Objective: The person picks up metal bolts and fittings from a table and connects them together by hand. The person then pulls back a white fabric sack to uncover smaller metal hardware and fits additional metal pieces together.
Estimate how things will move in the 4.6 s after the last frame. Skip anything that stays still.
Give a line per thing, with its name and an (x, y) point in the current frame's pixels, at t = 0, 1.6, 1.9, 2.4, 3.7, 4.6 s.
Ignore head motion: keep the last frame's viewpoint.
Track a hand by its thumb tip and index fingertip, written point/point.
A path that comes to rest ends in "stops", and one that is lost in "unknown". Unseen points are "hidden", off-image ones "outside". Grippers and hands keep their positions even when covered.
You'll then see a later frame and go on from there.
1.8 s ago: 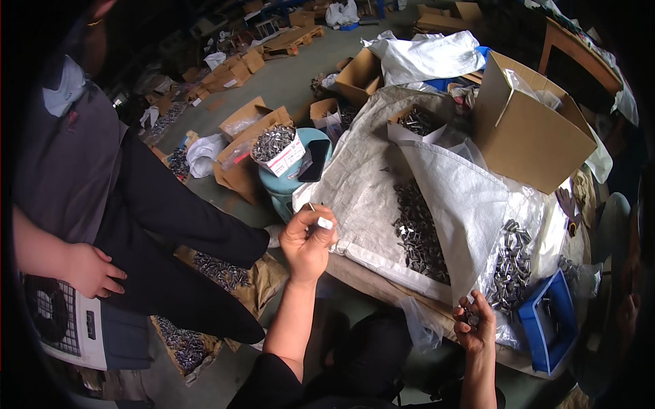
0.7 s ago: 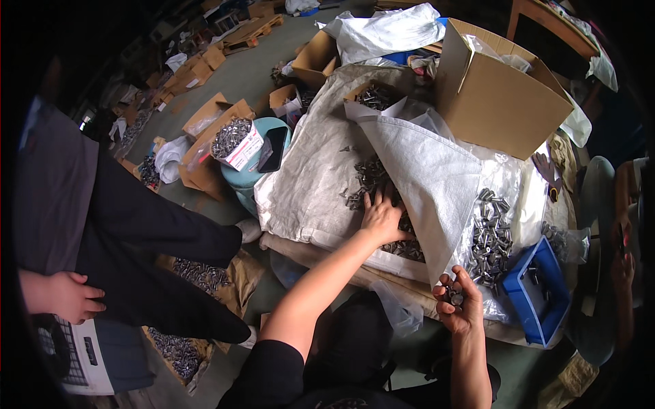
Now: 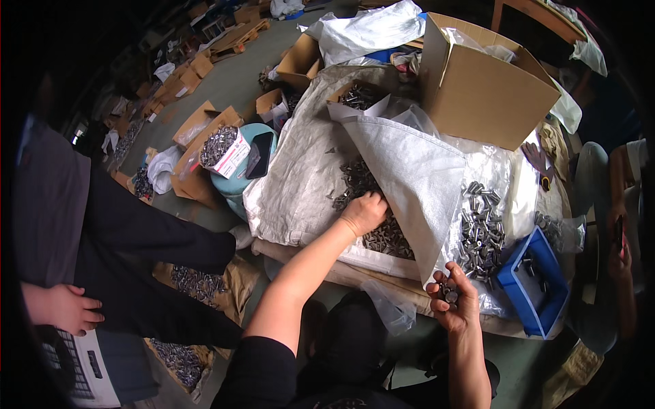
handful of small silver metal fittings: hidden (337, 210) (339, 209) (322, 211) (313, 240) (314, 239)
left hand: (382, 211)/(379, 207) (331, 192)/(345, 194) (334, 196)/(347, 196) (321, 199)/(330, 199) (311, 235)/(325, 230) (311, 232)/(324, 229)

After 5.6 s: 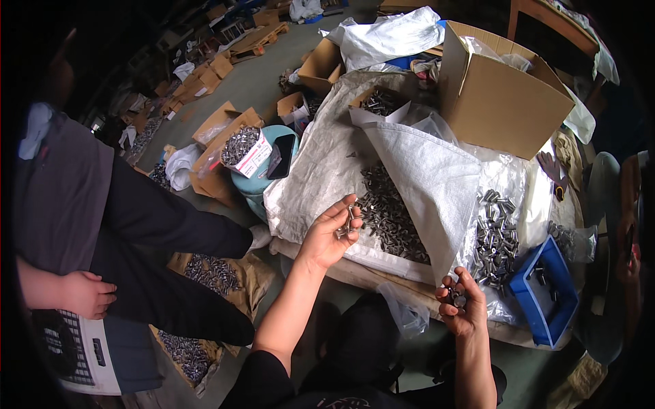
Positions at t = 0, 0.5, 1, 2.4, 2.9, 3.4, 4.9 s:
handful of small silver metal fittings: (347, 222) (349, 229) (351, 239) (347, 241) (352, 200) (354, 211) (362, 261)
left hand: (345, 212)/(354, 198) (357, 229)/(349, 193) (354, 239)/(347, 200) (347, 240)/(346, 208) (359, 201)/(357, 186) (350, 199)/(357, 199) (373, 259)/(368, 250)

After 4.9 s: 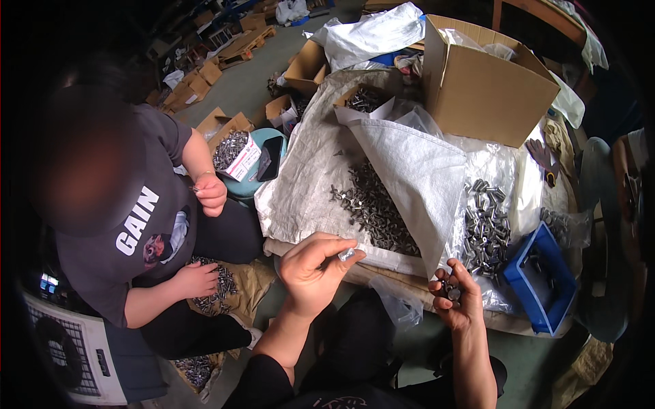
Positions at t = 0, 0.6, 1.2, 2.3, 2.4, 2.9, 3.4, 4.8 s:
handful of small silver metal fittings: (346, 254) (350, 257) (352, 256) (250, 224) (254, 222) hidden hidden (354, 260)
left hand: (358, 252)/(351, 242) (361, 256)/(354, 245) (358, 253)/(356, 243) (255, 222)/(249, 218) (258, 221)/(252, 217) (303, 219)/(302, 218) (299, 217)/(299, 217) (357, 261)/(348, 226)

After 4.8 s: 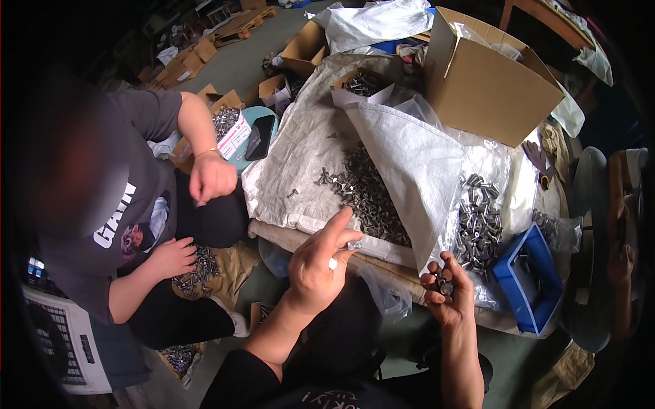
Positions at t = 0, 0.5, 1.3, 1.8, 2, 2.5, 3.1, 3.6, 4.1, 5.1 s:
handful of dark round-headed bolts: (443, 283) (442, 283) (443, 284) (442, 283) (442, 284) (443, 285) (450, 274) (462, 274) stops
handful of small silver metal fittings: (348, 246) (348, 245) (332, 243) (330, 226) (327, 227) (310, 201) hidden hidden hidden hidden
left hand: (350, 248)/(345, 210) (344, 248)/(344, 212) (338, 237)/(329, 231) (335, 223)/(323, 221) (333, 223)/(321, 221) (317, 202)/(310, 196) (286, 233)/(291, 236) (328, 271)/(327, 268) (303, 255)/(292, 246) (318, 272)/(303, 260)

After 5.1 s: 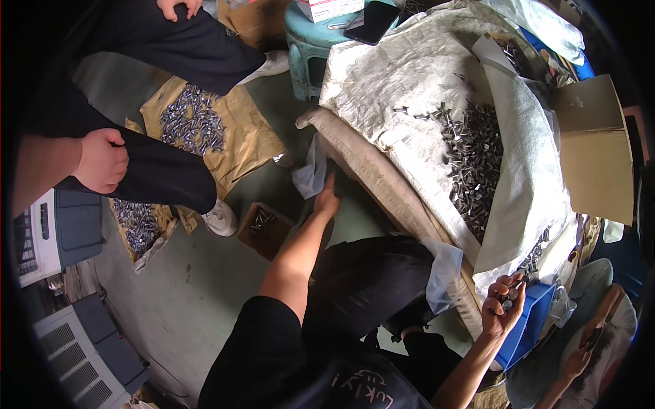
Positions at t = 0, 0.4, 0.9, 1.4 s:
left hand: (338, 192)/(327, 170) (324, 165)/(310, 160) (325, 152)/(315, 146) (330, 169)/(319, 162)

